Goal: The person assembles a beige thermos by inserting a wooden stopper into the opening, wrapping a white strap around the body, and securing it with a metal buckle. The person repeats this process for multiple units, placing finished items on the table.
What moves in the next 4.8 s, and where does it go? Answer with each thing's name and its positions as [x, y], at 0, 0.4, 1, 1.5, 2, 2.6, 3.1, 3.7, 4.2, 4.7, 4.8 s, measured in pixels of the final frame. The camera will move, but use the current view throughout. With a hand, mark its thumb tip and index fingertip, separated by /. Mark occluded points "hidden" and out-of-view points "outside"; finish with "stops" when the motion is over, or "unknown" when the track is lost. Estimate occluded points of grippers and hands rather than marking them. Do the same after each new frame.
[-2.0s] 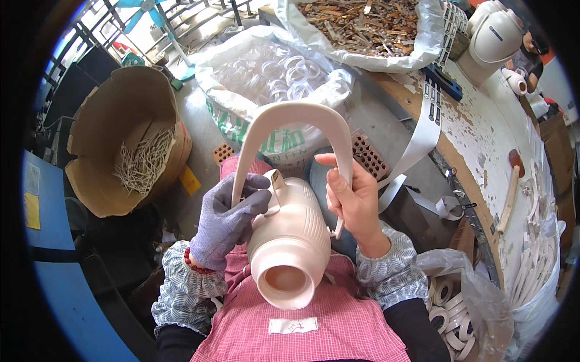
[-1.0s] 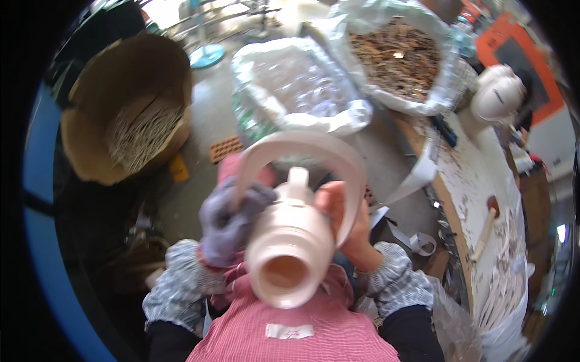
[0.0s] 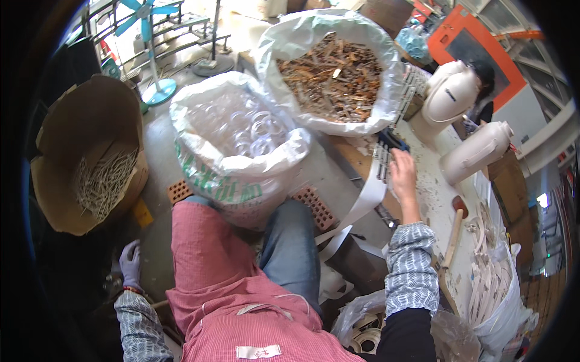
beige thermos shell: hidden [159, 340] [154, 343] [231, 228] [237, 227] [235, 225] [240, 228] [119, 245] [109, 238] [140, 186] [221, 203]
black logo sticker: hidden hidden hidden hidden [238, 217] [234, 209] [222, 234] hidden hidden hidden hidden
clear plastic ring: hidden hidden hidden hidden hidden hidden hidden hidden hidden [306, 143] [318, 146]
left hand: [138, 252]/[138, 245] [148, 337]/[140, 333] [147, 333]/[143, 334] [245, 317]/[248, 317] [213, 244]/[216, 207] [214, 241]/[223, 212] [202, 141]/[207, 146] [59, 229]/[59, 231] [58, 220]/[49, 216] [156, 212]/[118, 176] [248, 230]/[249, 191]
right hand: [403, 166]/[405, 153] [410, 163]/[412, 158] [379, 167]/[378, 161] [250, 231]/[269, 174] [250, 212]/[252, 213] [243, 205]/[248, 205] [263, 203]/[261, 199] [202, 188]/[199, 181] [250, 124]/[246, 109] [304, 149]/[306, 155] [312, 155]/[310, 165]

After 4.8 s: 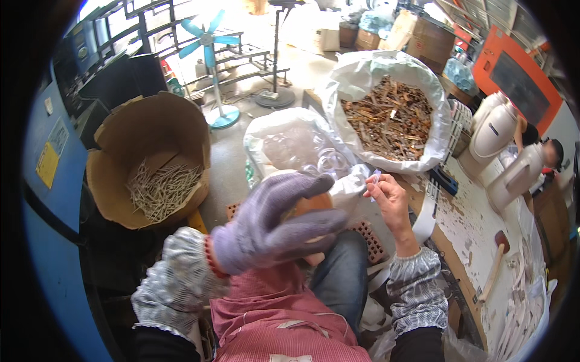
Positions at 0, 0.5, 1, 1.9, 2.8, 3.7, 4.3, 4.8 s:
beige thermos shell: [304, 213] [298, 202] [287, 209] [291, 285] [311, 308] [271, 303] [294, 302] [298, 302]
clear plastic ring: [373, 178] [363, 203] hidden hidden hidden hidden hidden hidden
small copper trim strip: hidden hidden hidden hidden [384, 147] [338, 209] [295, 260] [293, 257]
left hand: [318, 238]/[330, 203] [361, 237]/[379, 169] [355, 240]/[381, 188] [240, 280]/[250, 244] [294, 274]/[293, 261] [279, 273]/[280, 260] [287, 269]/[290, 253] [284, 272]/[292, 258]
right hand: [368, 186]/[366, 195] [365, 221]/[362, 216] [349, 233]/[347, 229] [414, 142]/[412, 137] [388, 148]/[385, 140] unknown

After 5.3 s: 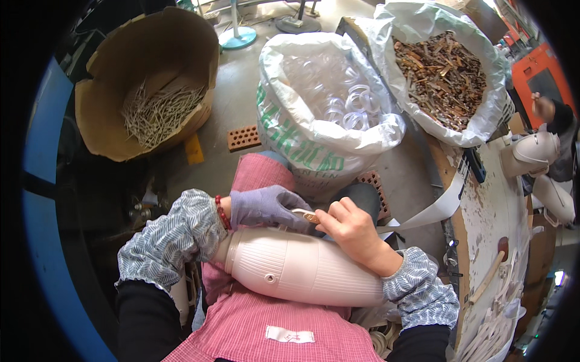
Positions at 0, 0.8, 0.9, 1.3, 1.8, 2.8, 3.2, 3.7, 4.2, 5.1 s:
beige thermos shell: [304, 269] [227, 255] [248, 253] [324, 244] [311, 250] [300, 248] [393, 260] [428, 235] [428, 239] [375, 231]
small copper trim strip: hidden hidden hidden [442, 114] [343, 190] [299, 276] [427, 243] [457, 206] [458, 210] [421, 202]
red-headed wooden mallet: [491, 269] [491, 269] [491, 269] [491, 269] [491, 269] [491, 269] [491, 269] [487, 237] [485, 224] [495, 259]
beige U-shaped carry handle: hidden hidden hidden hidden hidden hidden hidden [499, 266] [447, 173] [491, 198]
left hand: [305, 227]/[309, 218] [298, 215]/[297, 214] [299, 218]/[298, 215] [282, 234]/[290, 209] [274, 278]/[297, 253] [277, 288]/[288, 264] [350, 224]/[367, 190] [415, 160]/[420, 158] [411, 161]/[421, 156] [394, 125]/[407, 123]

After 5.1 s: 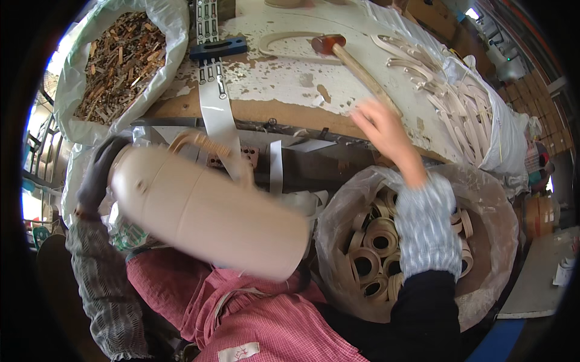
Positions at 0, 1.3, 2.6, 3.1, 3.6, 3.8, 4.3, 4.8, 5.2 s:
beige thermos shell: [208, 213] [111, 297] [110, 347] hidden hidden hidden [130, 312] [144, 347] [163, 334]
small copper trim strip: [210, 145] [105, 268] [160, 243] [115, 259] [118, 264] [120, 265] [123, 269] [131, 273] [136, 275]
beige U-shaped carry handle: [281, 41] [281, 41] [281, 41] [281, 41] [295, 44] [278, 3] [77, 195] [89, 260] [97, 259]
left hand: [114, 162]/[119, 144] [128, 333]/[126, 327] outside [69, 300]/[66, 293] [83, 255]/[77, 249] [104, 290]/[89, 293] [193, 353]/[191, 353] [139, 308]/[140, 293] [146, 301]/[146, 292]
right hand: [348, 123]/[348, 125] [181, 214]/[174, 204] [174, 196]/[173, 211] [193, 219]/[193, 222] [315, 33]/[316, 26] outside [141, 221]/[135, 222] [160, 270]/[147, 259] [164, 254]/[157, 249]

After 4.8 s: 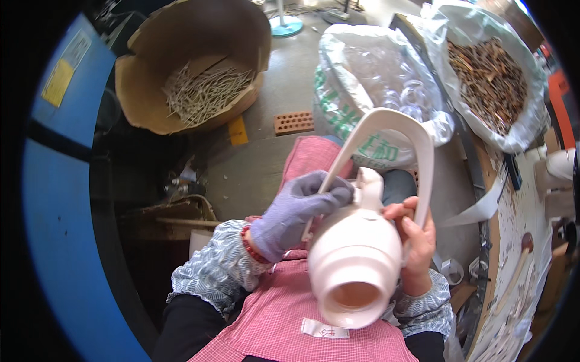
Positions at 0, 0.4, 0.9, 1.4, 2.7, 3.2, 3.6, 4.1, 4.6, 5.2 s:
beige thermos shell: [355, 255] [374, 263] [344, 192] [566, 218] [568, 224] stops
beige thermos shell: [199, 241] [199, 241] hidden hidden [203, 266] [333, 149] [398, 140] [362, 168] stops
small copper trim strip: [385, 182] [371, 182] hidden hidden hidden hidden hidden hidden hidden hidden
beige U-shaped carry handle: [390, 119] [394, 135] outside [570, 198] hidden hidden hidden hidden [564, 233] [564, 233]
black logo sticker: hidden hidden hidden hidden hidden hidden hidden [380, 170] [365, 156] [371, 151]
left hand: [341, 199]/[348, 188] [359, 209]/[363, 202] [351, 139]/[360, 138] [334, 173]/[352, 157] [195, 256]/[191, 250] [297, 264]/[297, 263] [391, 112]/[396, 73] [355, 97]/[353, 80] [354, 129]/[362, 105] [360, 83]/[352, 81]
right hand: [405, 221]/[406, 201] [420, 220]/[410, 205] [429, 145]/[432, 105] [561, 241]/[569, 250] [498, 202]/[501, 204] [414, 171]/[444, 129] [397, 172]/[444, 149] [393, 170]/[399, 166] [380, 155]/[384, 156] [368, 149]/[389, 148]

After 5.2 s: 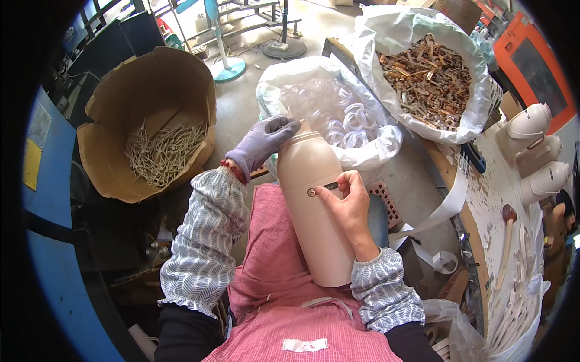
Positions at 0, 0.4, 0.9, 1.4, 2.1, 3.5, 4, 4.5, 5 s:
beige thermos shell: [318, 206] [280, 211] [215, 221] [106, 130] [383, 186] [315, 261] [331, 263] [332, 280] [325, 281]
clear plastic ring: hidden hidden [363, 137] [383, 134] [457, 189] hidden hidden hidden hidden
small copper trim strip: hidden hidden hidden hidden hidden hidden [426, 90] [333, 224] [319, 232]
left hand: [298, 128]/[293, 125] [217, 170]/[217, 151] [166, 259]/[145, 239] [113, 115]/[101, 92] [417, 221]/[453, 148] [238, 236]/[239, 213] [311, 231]/[312, 212] [320, 242]/[323, 216] [311, 241]/[314, 233]
right hand: [319, 188]/[339, 180] [344, 184]/[336, 173] [355, 135]/[358, 134] [380, 136]/[378, 139] [453, 208]/[458, 190] [428, 101]/[429, 99] [421, 93]/[423, 91] [337, 231]/[338, 221] [330, 240]/[328, 231]

